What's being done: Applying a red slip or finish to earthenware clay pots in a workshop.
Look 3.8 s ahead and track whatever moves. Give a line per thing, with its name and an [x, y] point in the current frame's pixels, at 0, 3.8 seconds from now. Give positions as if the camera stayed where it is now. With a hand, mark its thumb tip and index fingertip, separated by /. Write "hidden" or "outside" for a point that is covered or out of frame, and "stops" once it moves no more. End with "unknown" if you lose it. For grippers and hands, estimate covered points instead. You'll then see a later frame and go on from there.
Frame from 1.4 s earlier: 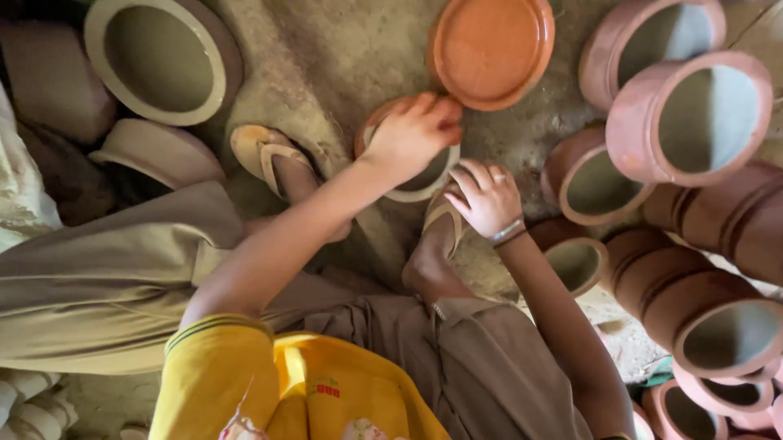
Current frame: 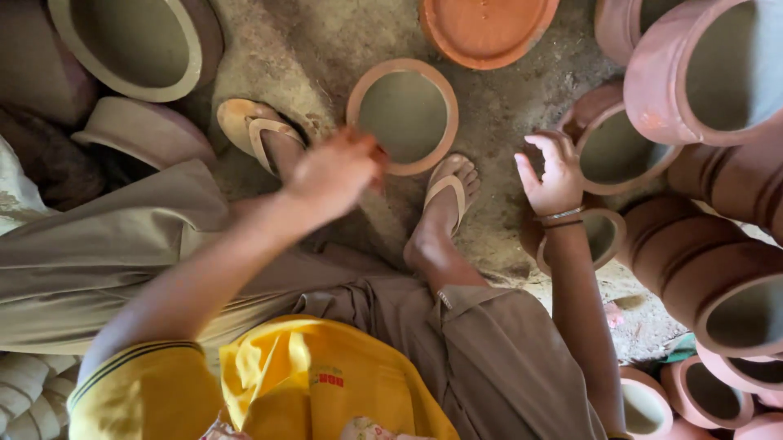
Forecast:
slip-soaked orange cloth: [371, 161] outside
left hand: [361, 186]/[369, 185] outside
right hand: [519, 154]/[530, 137] [520, 200]/[539, 156]

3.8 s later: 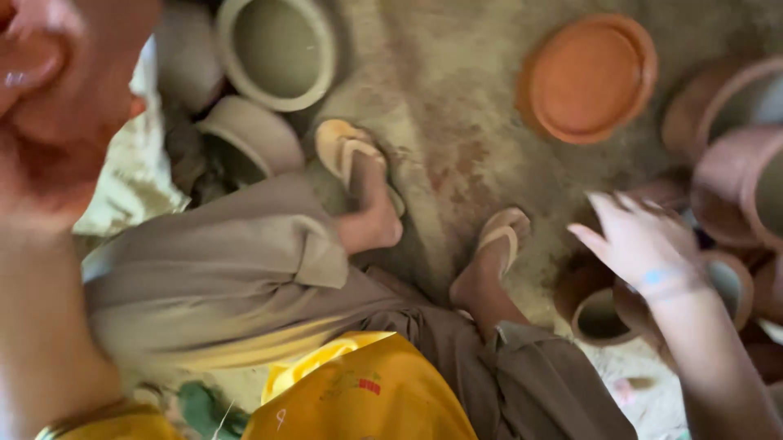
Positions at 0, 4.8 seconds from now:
right hand: [578, 225]/[598, 192] [422, 195]/[434, 171]

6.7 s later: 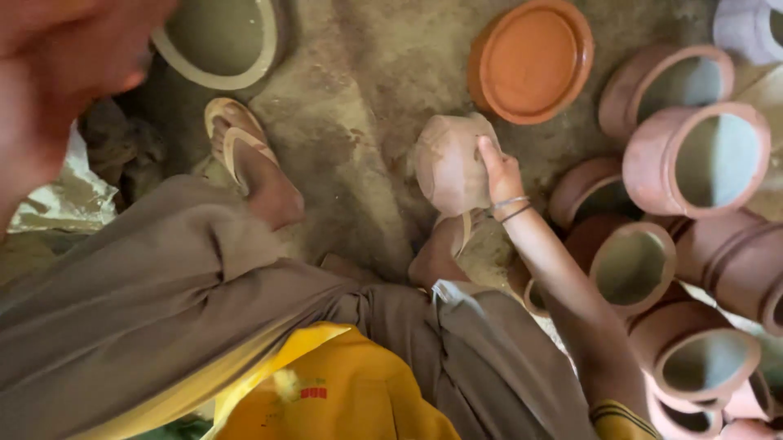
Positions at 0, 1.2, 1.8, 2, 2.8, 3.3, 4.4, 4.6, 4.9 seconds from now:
slip-soaked orange cloth: [92, 43] [524, 91] [544, 87] [561, 89] [349, 116] [434, 109] [445, 127] [492, 133] [470, 105]
round clay pot: [458, 164] [454, 175] [449, 181] [448, 182] [509, 180] [488, 171] [531, 184] [537, 173] [529, 182]
left hand: [115, 26]/outside [510, 85]/[527, 83] [551, 90]/[524, 89] [566, 96]/[547, 78] [340, 82]/[353, 84] [438, 125]/[430, 78] [449, 131]/[459, 95] [466, 154]/[490, 115] [476, 107]/[492, 82]
right hand: [484, 142]/[474, 157] [472, 165]/[463, 179] [469, 166]/[458, 178] [467, 168]/[458, 182] [667, 189]/[534, 160] [583, 182]/[520, 147] [654, 226]/[593, 209] [680, 201]/[576, 158] [651, 222]/[571, 200]

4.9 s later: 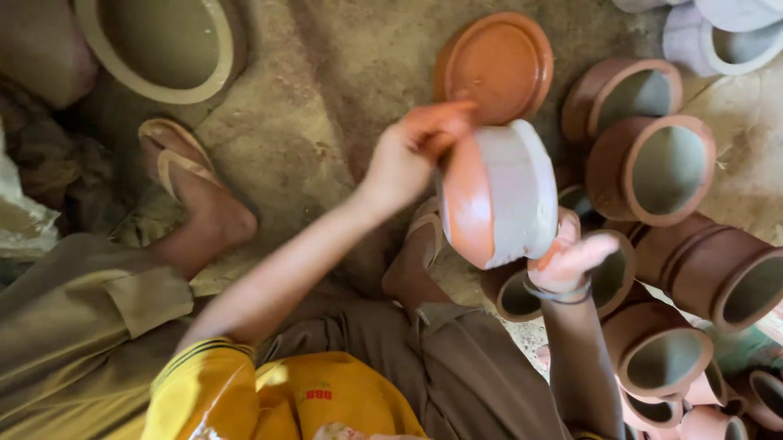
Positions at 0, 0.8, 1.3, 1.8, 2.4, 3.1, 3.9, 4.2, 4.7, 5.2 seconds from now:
slip-soaked orange cloth: [445, 132] [463, 132] [471, 126] [509, 221] [506, 210] [530, 228] [544, 209] [543, 204] [507, 213] [534, 193]
round clay pot: [497, 196] [507, 191] [514, 189] [521, 173] [514, 180] [521, 184] [536, 199] [534, 201] [538, 213] [555, 214]
left hand: [451, 134]/[466, 111] [459, 145]/[475, 112] [458, 160]/[483, 134] [474, 216]/[513, 207] [474, 211]/[511, 200] [498, 243]/[541, 235] [504, 235]/[547, 223] [511, 230]/[534, 218] [490, 248]/[518, 237] [502, 228]/[530, 216]
right hand: [607, 236]/[535, 214] [618, 216]/[547, 181] [632, 228]/[556, 184] [626, 184]/[540, 149] [600, 187]/[521, 170] [605, 232]/[554, 176] [621, 247]/[575, 189] [623, 249]/[577, 191] [630, 259]/[582, 196] [646, 269]/[596, 193]

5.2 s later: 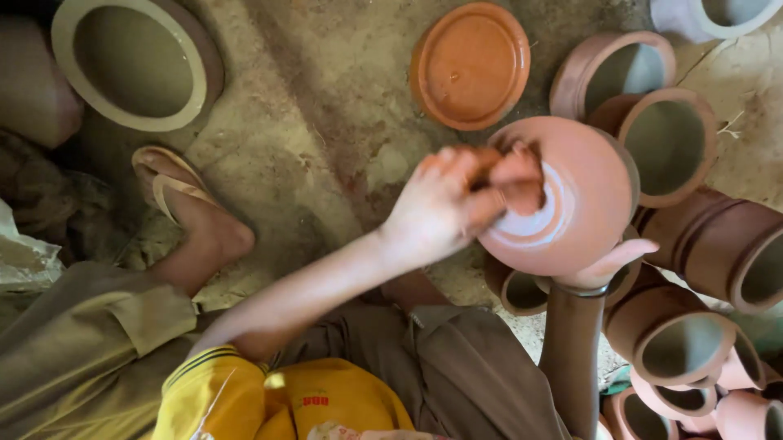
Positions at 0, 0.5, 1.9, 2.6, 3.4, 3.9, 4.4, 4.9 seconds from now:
slip-soaked orange cloth: [517, 180] [504, 190] [344, 130] [347, 163] [371, 190] [365, 196] [313, 95] [357, 142]
round clay pot: [557, 196] [563, 188] [489, 143] [367, 182] [369, 177] [369, 174] [347, 196] [368, 172]
left hand: [490, 220]/[515, 204] [501, 211]/[520, 187] [321, 126]/[333, 133] [362, 174]/[376, 149] [395, 197]/[392, 191] [377, 196]/[376, 181] [320, 101]/[332, 94] [369, 183]/[390, 170]
right hand: [660, 245]/[600, 167] [673, 245]/[620, 163] [647, 157]/[519, 139] [460, 187]/[375, 185] [482, 192]/[381, 183] [477, 199]/[382, 182] [466, 226]/[391, 210] [488, 180]/[384, 165]

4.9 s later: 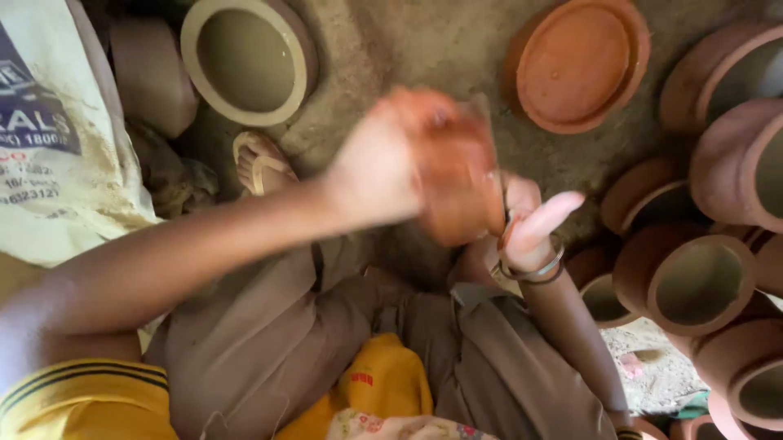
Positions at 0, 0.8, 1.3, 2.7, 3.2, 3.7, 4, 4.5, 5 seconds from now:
slip-soaked orange cloth: [450, 147] [417, 100] [466, 208] [474, 232] [436, 134] [423, 108] [440, 125] [429, 128] [395, 134]
round clay pot: [455, 177] [445, 189] [453, 162] [470, 171] [457, 182] [440, 202] [441, 193] [441, 191] [425, 196]
left hand: [458, 185]/[480, 174] [422, 98]/[437, 97] [458, 218]/[480, 205] [464, 226]/[478, 223] [462, 171]/[474, 149] [431, 106]/[445, 94] [460, 138]/[466, 121] [445, 128]/[453, 119] [423, 141]/[431, 129]
right hand: [585, 191]/[471, 171] [596, 217]/[496, 217] [608, 159]/[455, 156] [612, 183]/[484, 152] [595, 224]/[468, 185] [551, 221]/[500, 201] [627, 227]/[509, 204] [573, 188]/[455, 173] [544, 196]/[451, 216]

